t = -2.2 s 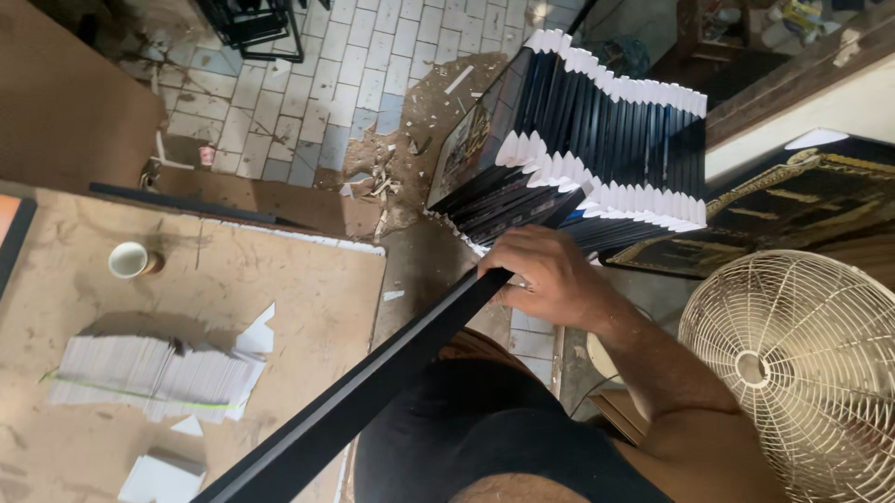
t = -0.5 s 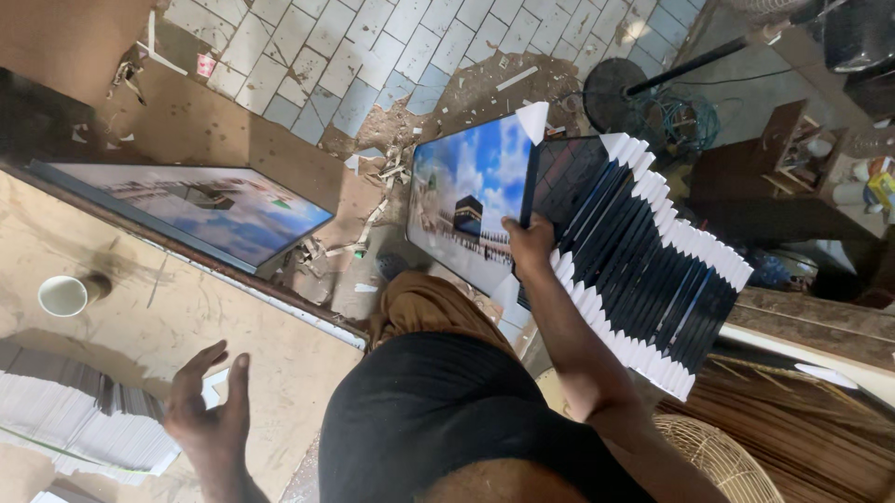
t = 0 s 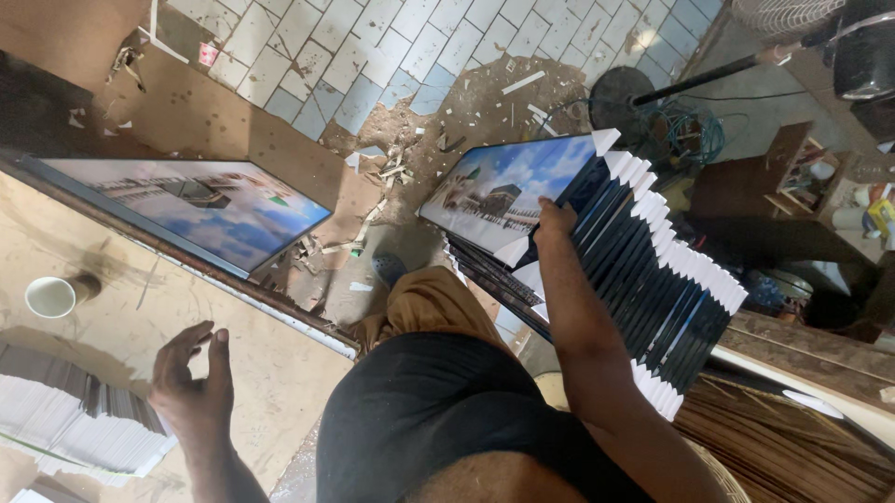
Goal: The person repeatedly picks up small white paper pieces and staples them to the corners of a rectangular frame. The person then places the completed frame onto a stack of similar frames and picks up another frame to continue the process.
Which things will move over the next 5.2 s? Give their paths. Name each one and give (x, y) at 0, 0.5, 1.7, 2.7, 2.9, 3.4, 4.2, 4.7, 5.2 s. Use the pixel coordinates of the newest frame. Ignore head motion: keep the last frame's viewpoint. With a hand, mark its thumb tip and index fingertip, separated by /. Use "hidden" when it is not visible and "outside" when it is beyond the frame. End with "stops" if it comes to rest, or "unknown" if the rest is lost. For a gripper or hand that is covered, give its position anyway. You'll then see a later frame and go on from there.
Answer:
black-framed mosque picture with white corners: (510, 196) (524, 180) (508, 184) stops
black-framed mosque picture with green dome: (189, 204) (189, 204) (207, 104) outside outside (191, 451) outside outside outside
notched white paper corner piece: hidden hidden hidden hidden hidden hidden hidden (86, 438) outside
left hand: (219, 330)/(208, 332) (272, 256)/(210, 237) (167, 218)/(137, 184) outside outside outside outside outside outside
right hand: (538, 186)/(551, 182) (546, 165)/(571, 159) (381, 199)/(361, 234) outside outside (152, 488)/(143, 465) outside (133, 458)/(124, 441) outside

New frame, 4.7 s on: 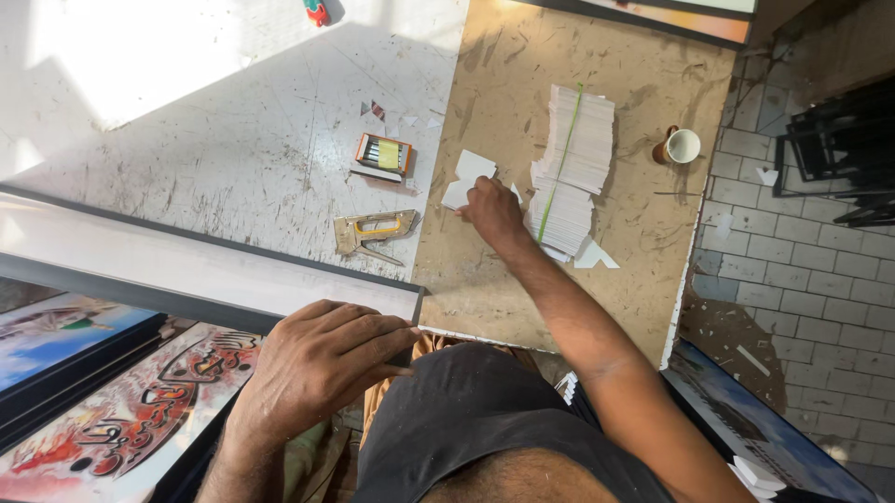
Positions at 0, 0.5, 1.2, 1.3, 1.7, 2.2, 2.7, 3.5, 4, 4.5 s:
black-framed mosque picture with green dome: (182, 265) (199, 279) (297, 304) (304, 304) (334, 304) (289, 296) (205, 267) (199, 279) (218, 287) (194, 290)
notched white paper corner piece: (473, 170) (520, 171) (494, 313) (487, 315) (489, 305) (480, 310) (426, 344) (421, 371) (428, 389) (423, 384)
metal staple gun: (375, 231) (375, 231) (375, 231) (375, 231) (375, 231) (375, 231) (375, 231) (406, 267) (442, 333) (398, 255)
left hand: (407, 374)/(412, 331) (437, 352)/(441, 312) (472, 346)/(472, 281) (472, 339)/(472, 280) (483, 308)/(491, 307) (459, 323)/(458, 308) (421, 372)/(436, 331) (412, 383)/(411, 355) (415, 390)/(418, 366) (411, 400)/(409, 366)
right hand: (457, 212)/(472, 200) (542, 207)/(543, 204) (509, 335)/(534, 309) (499, 332)/(522, 310) (494, 320)/(512, 306) (480, 323)/(484, 300) (399, 311)/(412, 314) (415, 298)/(419, 290) (460, 371)/(462, 332) (408, 274)/(415, 257)

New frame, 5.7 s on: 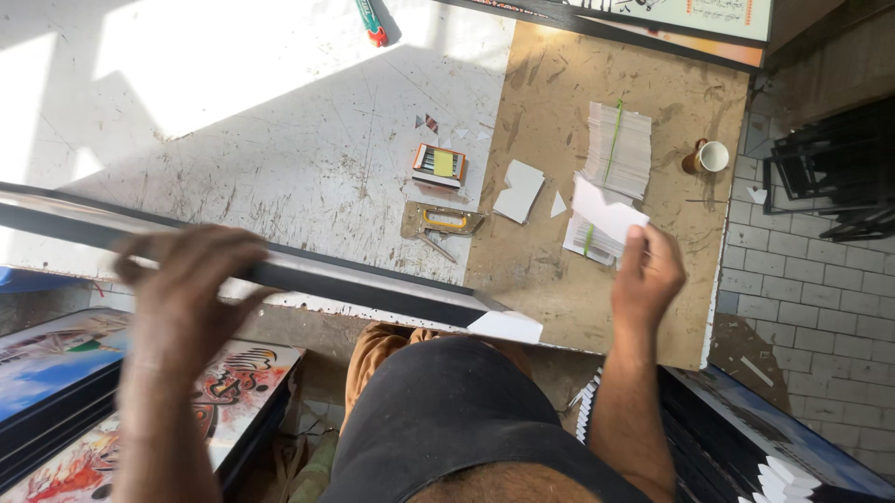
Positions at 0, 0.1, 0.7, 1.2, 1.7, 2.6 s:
black-framed mosque picture with green dome: (238, 263) (227, 258) (447, 308) (306, 292) (223, 277) (187, 278)
notched white paper corner piece: (506, 327) (515, 326) (717, 406) hidden hidden hidden
notched white paper corner piece: (608, 212) (660, 238) (511, 237) (484, 233) (312, 278) (305, 290)
left hand: (283, 287)/(273, 252) (168, 251)/(139, 221) (335, 292)/(362, 270) (261, 288)/(246, 253) (260, 297)/(187, 249) (208, 314)/(180, 277)
right hand: (634, 231)/(634, 226) (690, 260)/(686, 254) (519, 258)/(528, 258) (425, 269)/(439, 261) (232, 289)/(217, 276) (246, 289)/(251, 270)

